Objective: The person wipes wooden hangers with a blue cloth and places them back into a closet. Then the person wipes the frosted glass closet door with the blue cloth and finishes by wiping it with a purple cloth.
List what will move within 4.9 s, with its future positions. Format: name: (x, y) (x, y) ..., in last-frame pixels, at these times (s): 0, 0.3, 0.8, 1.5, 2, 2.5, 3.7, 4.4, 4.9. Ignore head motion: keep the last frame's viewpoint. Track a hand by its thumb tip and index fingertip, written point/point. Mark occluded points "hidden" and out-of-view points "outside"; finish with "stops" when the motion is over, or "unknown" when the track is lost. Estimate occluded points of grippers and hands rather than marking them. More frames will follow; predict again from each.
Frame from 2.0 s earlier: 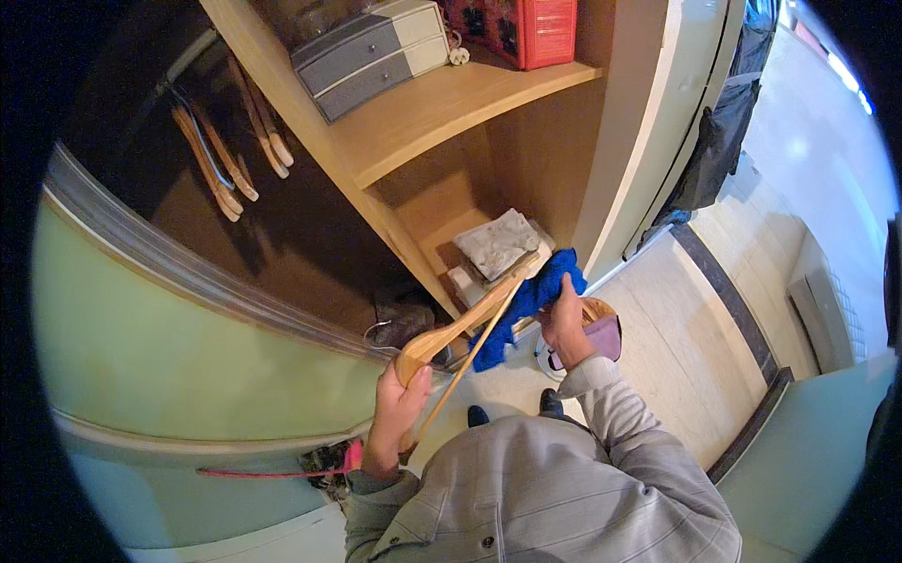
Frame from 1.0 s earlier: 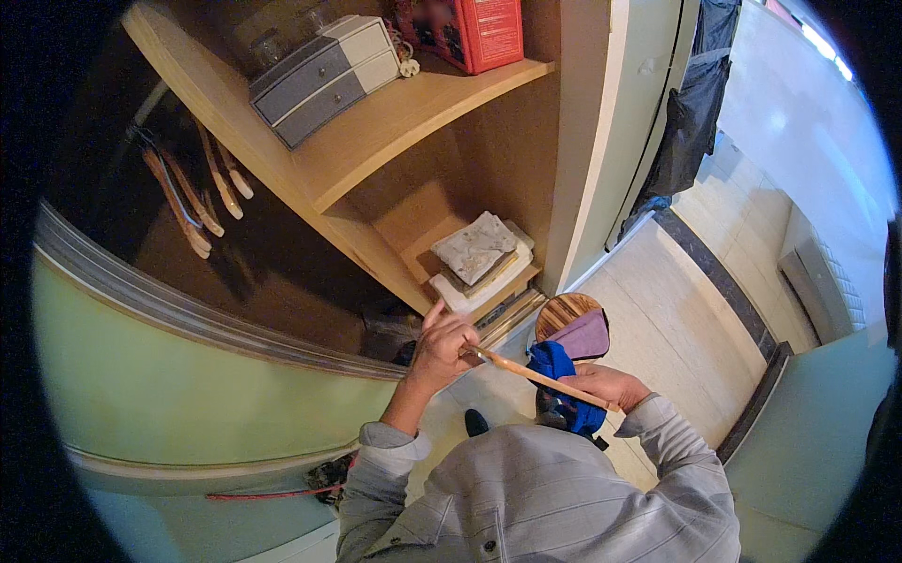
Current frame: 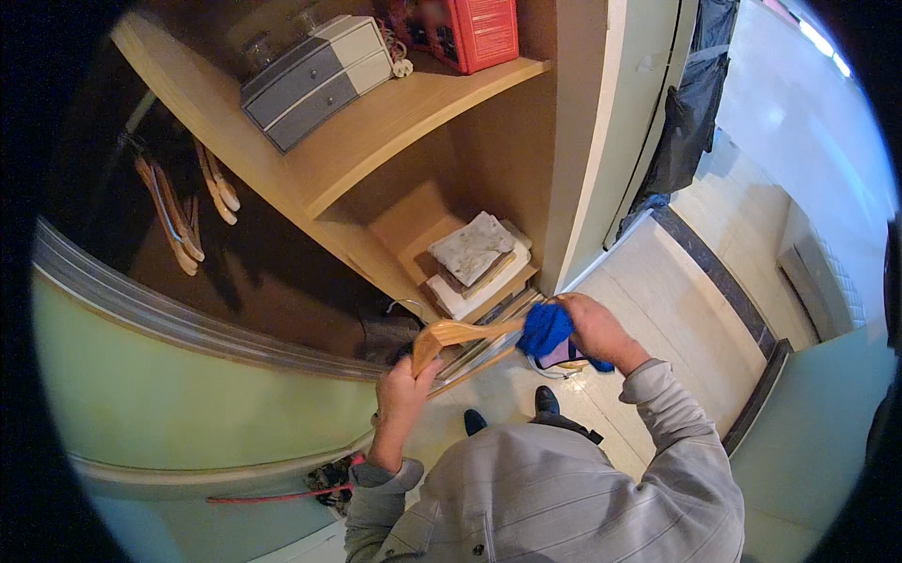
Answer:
blue cloth: (547, 329) (590, 283) (465, 375) (579, 310) (589, 305) (332, 239) (207, 162) (439, 318) (543, 329)
wooden hanger: (448, 342) (427, 326) (428, 277) (454, 345) (398, 287) (192, 228) (172, 131) (202, 167) (202, 167)
wooden hanger: (178, 214) (178, 214) (178, 214) (178, 214) (178, 214) (178, 214) (178, 214) (178, 214) (154, 169)
left hand: (438, 362)/(421, 370) (420, 351)/(410, 357) (437, 312)/(441, 322) (439, 371)/(429, 371) (385, 307)/(365, 306) (357, 361)/(331, 354) (393, 399)/(389, 395) (244, 266)/(220, 252) (182, 183)/(168, 171)
right hand: (571, 330)/(562, 304) (595, 293)/(584, 291) (450, 400)/(441, 393) (581, 334)/(571, 322) (581, 338)/(564, 310) (359, 285)/(347, 240) (223, 180)/(229, 150) (445, 330)/(451, 315) (532, 341)/(526, 343)

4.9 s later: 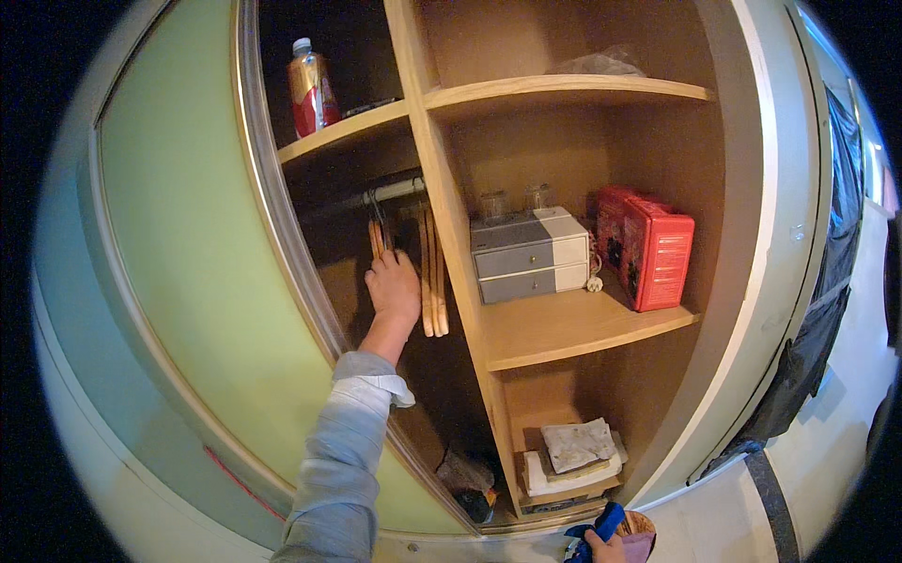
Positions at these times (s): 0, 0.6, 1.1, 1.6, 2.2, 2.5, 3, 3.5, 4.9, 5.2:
blue cloth: (603, 526) (582, 523) (584, 528) (589, 511) (468, 482) (496, 481) (509, 484) (567, 469) (502, 522) (592, 502)
wooden hanger: (385, 242) (383, 241) (385, 278) (401, 426) (458, 519) (475, 520) (489, 519) (494, 512) (544, 432) (558, 484)
left hand: (402, 270)/(395, 253) (389, 272)/(378, 258) (390, 303)/(380, 295) (394, 482)/(385, 479) (439, 546)/(428, 541) (449, 543)/(436, 539) (459, 540)/(447, 536) (457, 535)/(445, 533) (521, 471)/(515, 480) (521, 512)/(513, 518)
right hand: (589, 531)/(583, 532) (569, 533)/(564, 536) (574, 535)/(573, 539) (588, 513)/(578, 512) (465, 502)/(463, 492) (499, 489)/(489, 489) (513, 484)/(502, 484) (581, 450)/(564, 450) (503, 513)/(492, 516) (611, 491)/(596, 493)

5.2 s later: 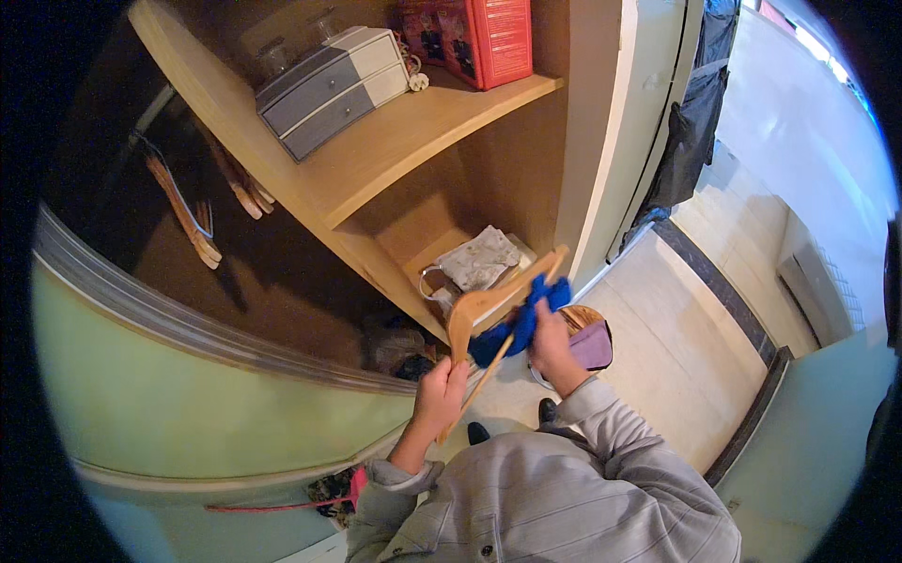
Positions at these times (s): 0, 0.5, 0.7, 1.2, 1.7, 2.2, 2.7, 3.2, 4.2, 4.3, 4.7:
blue cloth: (524, 318) (508, 300) (484, 325) (575, 281) (506, 320) (562, 352) (614, 370) (481, 361) (509, 360) (478, 378) (451, 411)
wooden hanger: (479, 317) (488, 362) (477, 360) (464, 347) (462, 294) (508, 353) (509, 375) (493, 382) (423, 338) (394, 344) (324, 326)
left hand: (461, 366)/(458, 377) (471, 389)/(459, 394) (461, 396)/(448, 398) (437, 385)/(429, 393) (465, 349)/(470, 358) (490, 355)/(473, 321) (485, 380)/(473, 376) (475, 388)/(461, 394) (443, 369)/(432, 358) (448, 363)/(450, 357) (383, 341)/(384, 326)
right hand: (538, 299)/(524, 307) (526, 295)/(512, 311) (493, 334)/(501, 343) (591, 281)/(579, 286) (501, 327)/(491, 337) (552, 344)/(555, 354) (606, 363)/(602, 374) (504, 382)/(501, 351) (530, 368)/(532, 344) (506, 383)/(506, 360) (474, 411)/(456, 377)

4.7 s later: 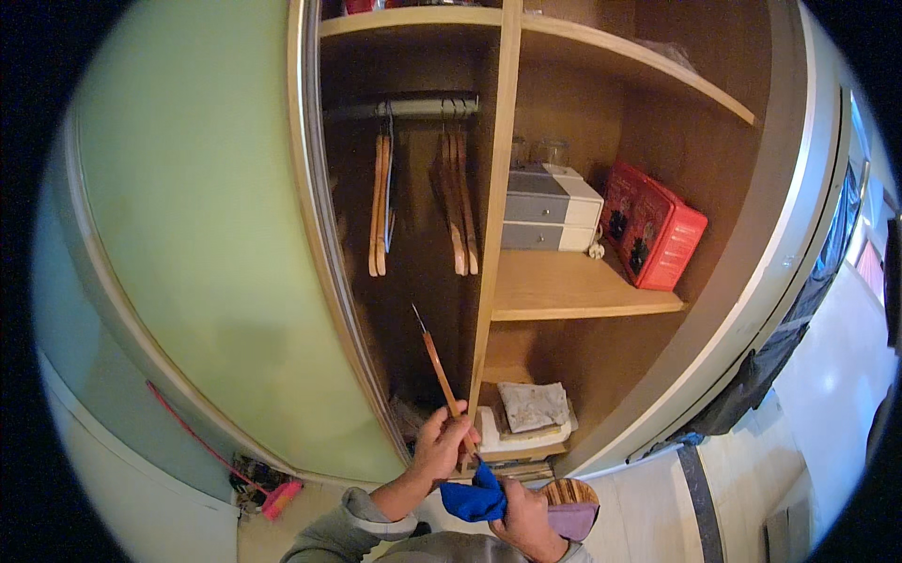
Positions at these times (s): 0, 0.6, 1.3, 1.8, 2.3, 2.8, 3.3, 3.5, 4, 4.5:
blue cloth: (475, 497) (512, 494) stops
wooden hanger: (443, 380) (428, 220) (434, 186) (430, 210) stops
wooden hanger: (382, 205) (382, 205) (382, 205) (370, 175) (375, 168) (372, 168) (384, 173) (396, 181) (402, 184) (422, 184)
light blue wire hanger: (390, 200) (390, 200) (390, 200) (374, 170) (391, 157) (387, 160) (392, 163) (402, 166) (405, 171) (433, 169)
left hand: (465, 418)/(468, 408) (436, 250)/(444, 260) (433, 182)/(440, 196) (420, 200)/(392, 179) (395, 214)/(363, 192) (388, 218)/(367, 200) (396, 219)/(378, 211) (401, 206)/(391, 213) (418, 202)/(419, 211) (432, 200)/(436, 206)
right hand: (491, 507)/(499, 476) (522, 514)/(528, 493) stops

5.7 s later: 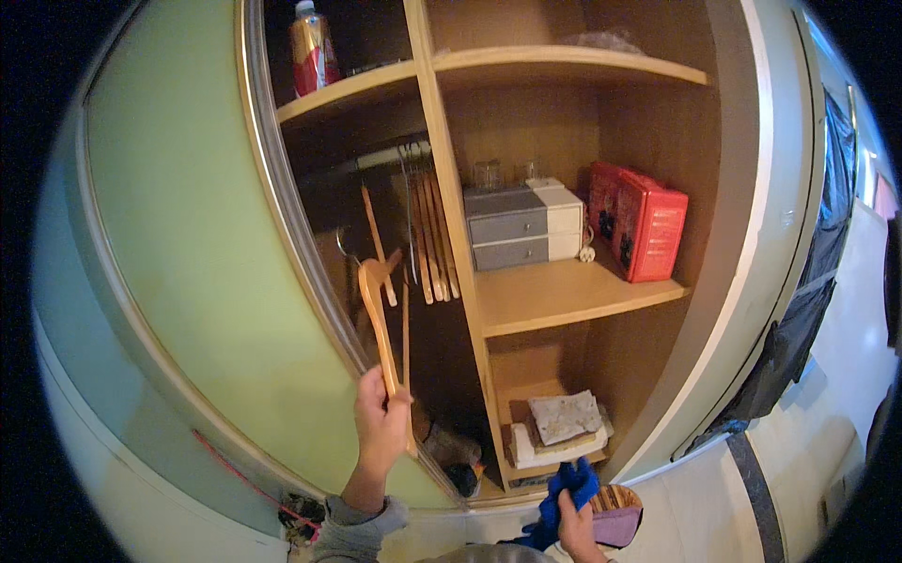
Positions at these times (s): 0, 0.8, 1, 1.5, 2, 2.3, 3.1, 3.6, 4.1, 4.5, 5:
blue cloth: (564, 495) (564, 437) (474, 469) (594, 465) (617, 450) (529, 490) (626, 492) (590, 476) (648, 505) (595, 503) (573, 513)
wooden hanger: (381, 317) (441, 476) (450, 490) (498, 471) (547, 446) (571, 413) (564, 464) (547, 487) (596, 469) (587, 446) (548, 429)
left hand: (402, 392)/(393, 369) (398, 533)/(400, 520) (416, 534)/(420, 521) (442, 520)/(449, 513) (494, 500)/(504, 487) (531, 472)/(535, 457) (511, 501)/(514, 487) (495, 509)/(500, 501) (514, 483)/(521, 472) (581, 482)/(582, 472) (545, 433)/(552, 432)
right hand: (562, 494)/(564, 479) (544, 452)/(537, 451) (471, 481)/(482, 454) (614, 447)/(597, 451) (621, 445)/(603, 445) (529, 480)/(514, 485) (656, 479)/(640, 473) (574, 497)/(587, 480) (640, 522)/(648, 512) (596, 525)/(617, 503) (564, 529)/(578, 513)

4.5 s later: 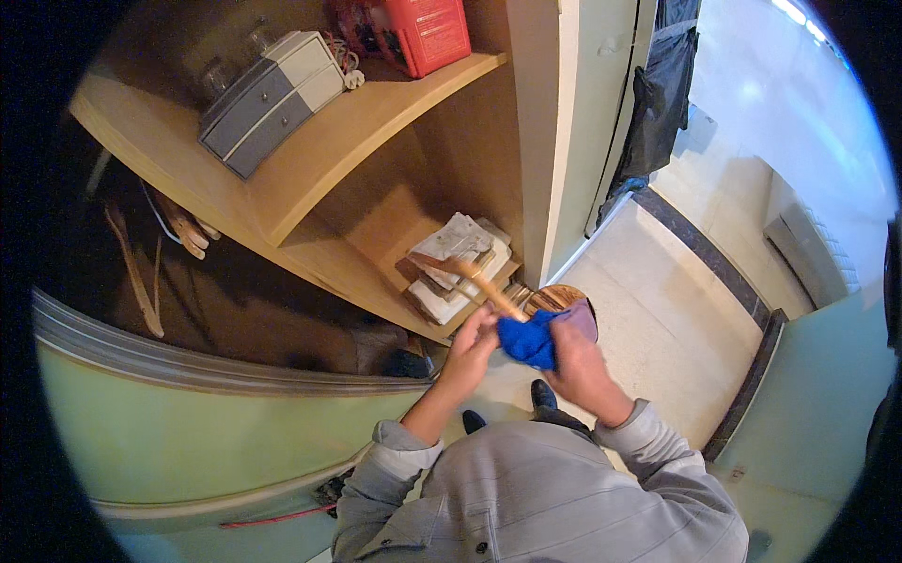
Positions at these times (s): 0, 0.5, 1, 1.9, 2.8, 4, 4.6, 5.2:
blue cloth: (527, 339) (512, 359) (470, 300) (566, 338) (227, 256) (137, 206) (338, 307) (545, 331)
wooden hanger: (476, 281) (424, 286) (466, 329) (435, 354) (189, 240) (134, 175) (161, 215) (161, 215)
left hand: (496, 325)/(492, 309) (424, 294)/(433, 286) (453, 348)/(466, 353) (416, 357)/(410, 353) (381, 402)/(377, 394) (365, 423)/(366, 418) (356, 404)/(352, 397) (138, 284)/(117, 282)
right hand: (544, 361)/(551, 328) (515, 381)/(518, 355) (483, 319)/(483, 289) (563, 355)/(560, 344) (254, 286)/(237, 244) (157, 237)/(153, 199) (343, 320)/(351, 293) (536, 324)/(526, 327)

